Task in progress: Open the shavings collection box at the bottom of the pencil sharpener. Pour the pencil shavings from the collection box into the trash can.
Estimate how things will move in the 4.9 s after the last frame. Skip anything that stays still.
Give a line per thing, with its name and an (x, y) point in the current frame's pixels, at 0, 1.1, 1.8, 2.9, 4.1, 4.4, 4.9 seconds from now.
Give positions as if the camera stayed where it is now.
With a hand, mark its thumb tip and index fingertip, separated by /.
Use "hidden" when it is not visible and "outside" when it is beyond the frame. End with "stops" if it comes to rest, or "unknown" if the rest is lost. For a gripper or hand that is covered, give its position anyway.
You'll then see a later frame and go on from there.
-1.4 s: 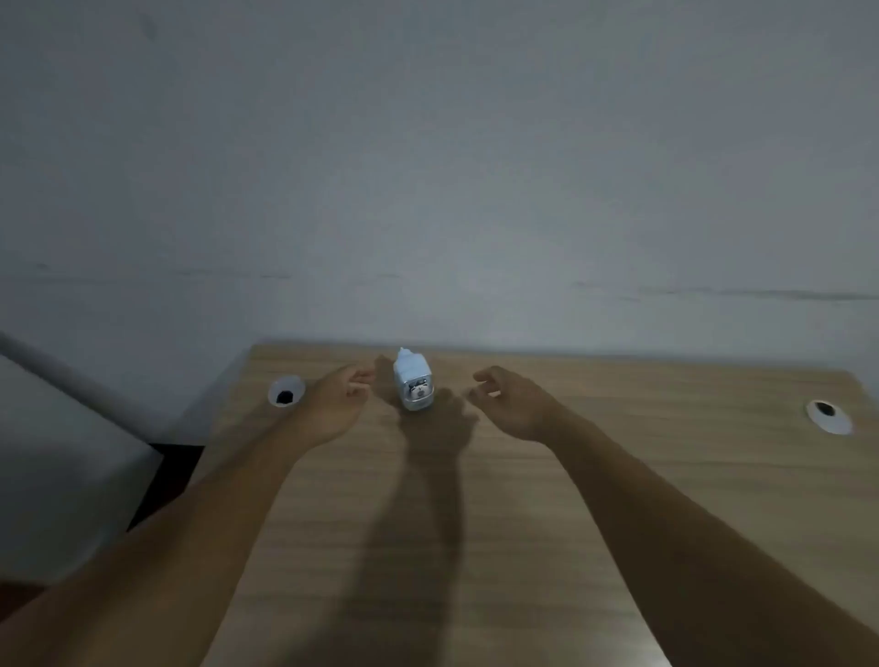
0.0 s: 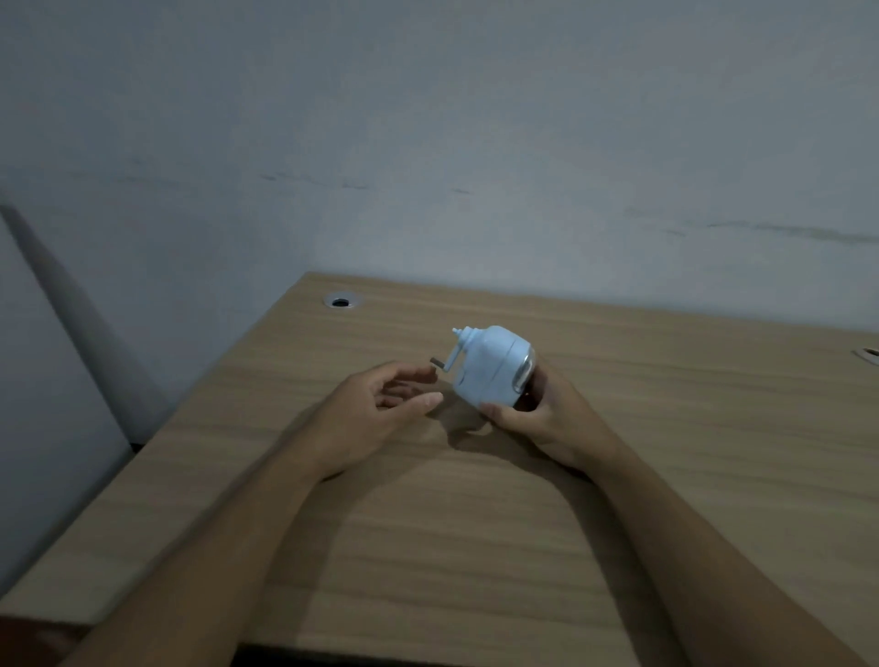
light blue pencil sharpener: (493, 367) (490, 443) (494, 443) (496, 432) stops
translucent blue shavings collection box: hidden (440, 457) (419, 473) outside outside outside outside
left hand: (436, 398)/(434, 371) (428, 479)/(437, 425) (390, 491)/(400, 437) outside outside outside outside
right hand: (484, 409)/(493, 356) (504, 497)/(490, 421) (506, 498)/(489, 412) outside outside outside outside

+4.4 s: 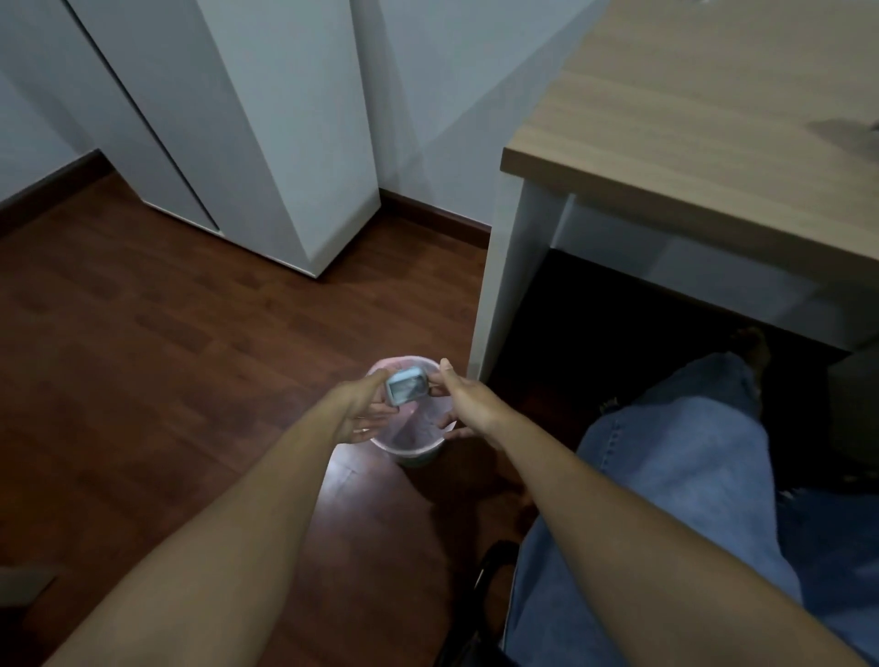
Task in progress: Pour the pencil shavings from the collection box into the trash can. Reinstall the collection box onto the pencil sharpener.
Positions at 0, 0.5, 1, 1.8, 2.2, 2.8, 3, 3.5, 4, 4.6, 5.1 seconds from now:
translucent blue shavings collection box: (407, 386) (403, 380) (377, 291) (560, 26) (855, 56) outside outside outside outside hidden hidden
left hand: (395, 368)/(395, 405) (394, 362)/(391, 398) (363, 300)/(361, 282) (544, 21)/(525, 16) (816, 58)/(804, 37) outside outside outside outside outside outside
right hand: (442, 358)/(426, 377) (438, 351)/(421, 368) (400, 293)/(402, 282) outside outside outside outside outside outside outside outside

